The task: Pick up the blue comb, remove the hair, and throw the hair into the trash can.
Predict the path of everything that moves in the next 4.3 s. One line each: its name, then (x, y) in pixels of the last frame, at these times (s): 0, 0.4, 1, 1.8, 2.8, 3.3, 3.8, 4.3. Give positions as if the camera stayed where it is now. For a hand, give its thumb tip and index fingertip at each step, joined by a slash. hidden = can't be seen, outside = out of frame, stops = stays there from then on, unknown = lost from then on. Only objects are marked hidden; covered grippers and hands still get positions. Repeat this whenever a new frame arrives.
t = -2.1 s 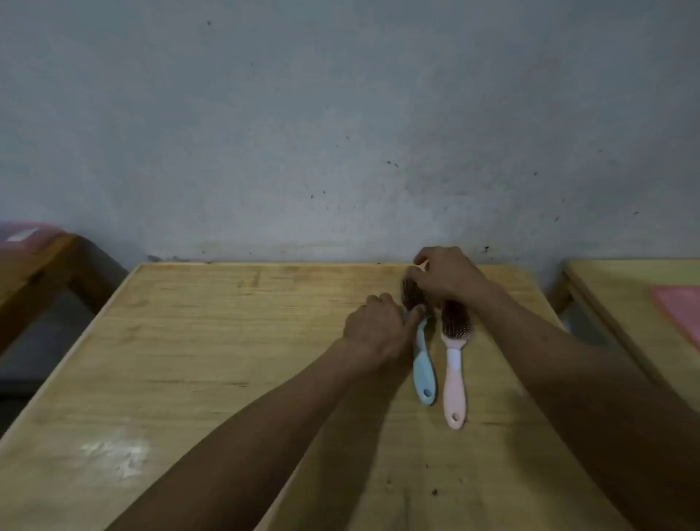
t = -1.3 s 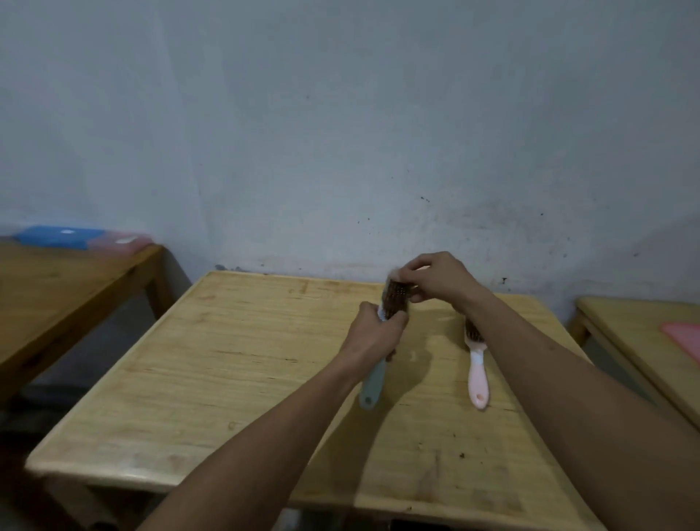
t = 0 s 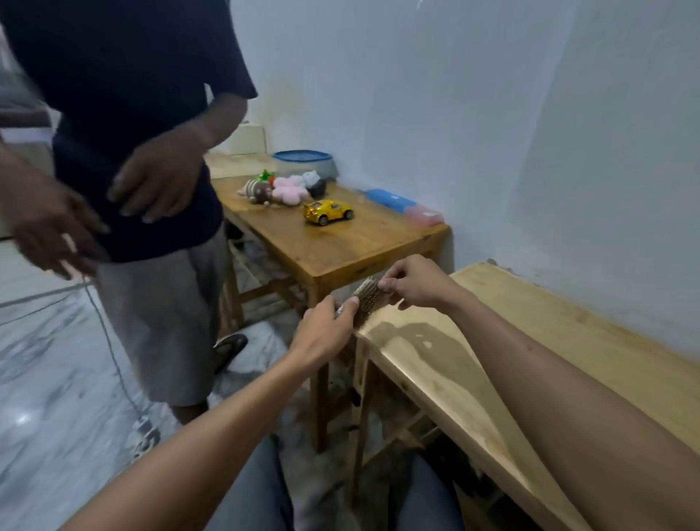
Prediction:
light blue hairbrush: (346, 305) (277, 354) (194, 461) (177, 518) (161, 526) outside (218, 523) (252, 497)
clump of brown hair: (370, 300) (298, 346) (221, 447) (202, 497) (197, 498) (211, 510) (239, 497) (272, 475)
left hand: (356, 294)/(348, 316) (284, 340)/(278, 366) (199, 448)/(188, 484) (184, 497)/outside (171, 508)/outside (195, 526)/outside (224, 509)/outside (258, 485)/(249, 516)
right hand: (381, 282)/(383, 290) (306, 325)/(310, 333) (225, 424)/(237, 436) (216, 470)/(220, 478) (225, 472)/(232, 488) (251, 525)/(267, 495) (307, 507)/(317, 496) (320, 477)/(331, 477)

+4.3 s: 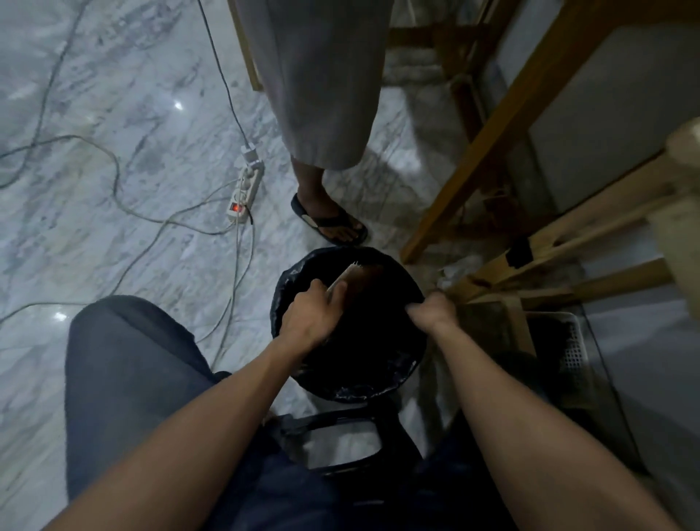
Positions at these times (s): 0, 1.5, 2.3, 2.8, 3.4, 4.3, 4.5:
light blue hairbrush: (334, 286) (318, 264) (329, 244) (324, 244) (314, 231) (333, 244) (341, 245)
black lined trash can: (350, 325) (351, 344) stops
clump of brown hair: (362, 277) (356, 263) (367, 258) (368, 271) (371, 273) (368, 252) (374, 262)
left hand: (344, 280)/(325, 300) (331, 271)/(306, 273) (343, 253)/(319, 252) (340, 249)/(313, 251) (332, 238)/(303, 237) (337, 269)/(338, 256) (345, 268)/(345, 252)
right hand: (410, 302)/(419, 306) (378, 263)/(381, 264) (379, 275)/(384, 269) (383, 309)/(391, 281) (407, 308)/(408, 303) (370, 305)/(378, 264) (378, 281)/(384, 275)

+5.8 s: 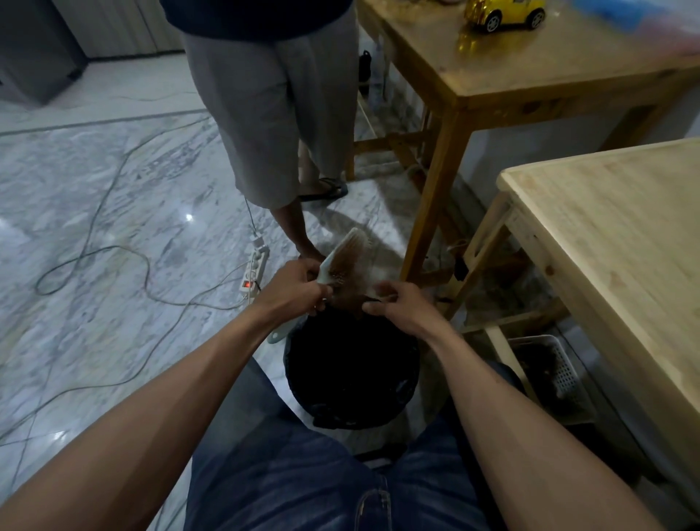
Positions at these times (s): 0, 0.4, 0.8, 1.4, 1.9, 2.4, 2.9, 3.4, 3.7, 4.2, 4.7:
light blue hairbrush: (325, 277) (326, 279) (303, 247) (312, 268) (320, 273) (306, 279) (295, 260) (310, 278) (300, 272) (306, 273) (306, 272)
clump of brown hair: (349, 285) (354, 292) (322, 230) (336, 254) (348, 265) (331, 268) (321, 241) (335, 266) stops
left hand: (328, 290)/(332, 283) (331, 285)/(327, 274) (309, 254)/(306, 248) (323, 277)/(317, 276) (324, 282)/(324, 280) (310, 287)/(307, 287) (305, 271)/(286, 274) (316, 285)/(307, 286) (306, 281)/(292, 282) (313, 280)/(307, 279) (311, 279)/(302, 286)
right hand: (362, 304)/(370, 289) (360, 285)/(358, 286) (382, 321)/(383, 323) (367, 278)/(366, 289) (350, 274)/(347, 277) (353, 315)/(358, 276) (370, 308)/(368, 313) (352, 263)/(352, 277) (365, 296)/(366, 308) (341, 294)/(344, 301) (356, 312)/(356, 316)

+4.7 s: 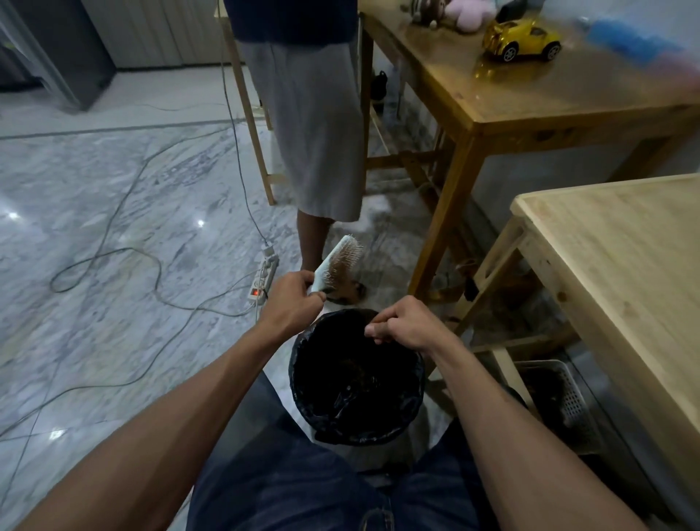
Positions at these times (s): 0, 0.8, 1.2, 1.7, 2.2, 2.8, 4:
light blue hairbrush: (318, 285) (332, 296) (329, 291) (322, 293) (325, 294) (315, 294) (317, 288)
clump of brown hair: (342, 278) (357, 289) (358, 288) (350, 288) (354, 288) (345, 295) (350, 300)
left hand: (323, 292)/(314, 298) (336, 306)/(322, 313) (335, 300)/(318, 306) (327, 303)/(311, 309) (330, 301)/(315, 309) (318, 299)/(308, 308) (320, 294)/(316, 299)
right hand: (365, 327)/(365, 331) (362, 306)/(370, 322) (369, 315)/(374, 326) (357, 320)/(366, 329) (358, 295)/(362, 305) (354, 317)/(362, 321) (371, 300)/(377, 309)

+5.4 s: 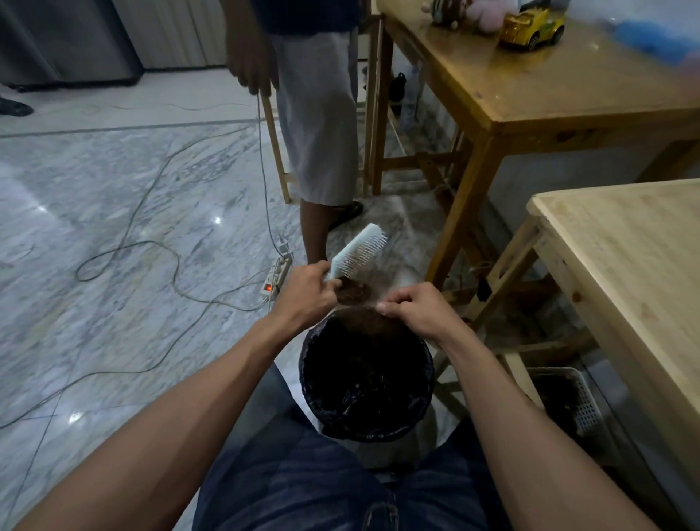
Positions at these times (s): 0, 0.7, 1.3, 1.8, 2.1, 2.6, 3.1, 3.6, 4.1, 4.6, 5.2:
light blue hairbrush: (334, 273) (337, 272) (347, 278) (339, 274) (348, 280) (317, 270) (350, 273) (335, 279) (319, 270) (334, 268) (324, 270)
clump of brown hair: (366, 314) (366, 315) (372, 300) (363, 317) (377, 322) (369, 327) (362, 321) (375, 344) (386, 346) (369, 383) (369, 383)
left hand: (335, 280)/(331, 281) (337, 280)/(331, 283) (345, 288)/(339, 284) (339, 282)/(332, 284) (348, 288)/(345, 288) (317, 276)/(312, 271) (346, 284)/(344, 275) (329, 286)/(329, 280) (318, 277)/(316, 266) (331, 274)/(328, 265) (322, 277)/(320, 273)
right hand: (375, 305)/(378, 312) (371, 289)/(372, 292) (372, 266)/(375, 281) (377, 295)/(381, 297) (370, 290)/(367, 277) (374, 299)/(373, 299) (357, 275)/(354, 263) (361, 291)/(360, 292) (378, 310)/(376, 313) (361, 280)/(362, 276) (378, 316)/(376, 321)

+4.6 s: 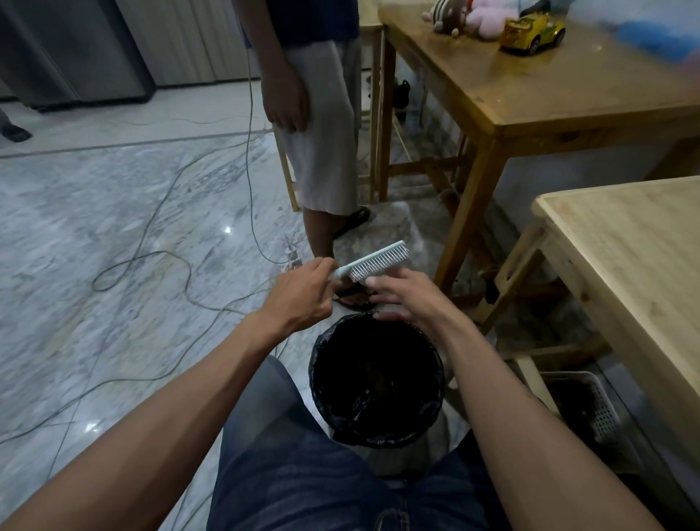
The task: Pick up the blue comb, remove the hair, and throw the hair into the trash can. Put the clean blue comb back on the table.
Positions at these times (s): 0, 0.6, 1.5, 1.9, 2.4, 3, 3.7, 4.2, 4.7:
light blue hairbrush: (340, 273) (331, 274) (340, 283) (336, 286) (350, 275) (545, 176) outside outside outside
left hand: (337, 279)/(335, 269) (328, 281)/(326, 277) (339, 287)/(331, 286) (335, 291)/(328, 288) (348, 283)/(343, 273) (529, 198)/(544, 167) outside outside outside
right hand: (367, 283)/(368, 279) (385, 320)/(383, 324) (375, 296)/(373, 300) (383, 342)/(385, 299) (404, 253)/(412, 242) (666, 146)/(665, 135) outside outside outside

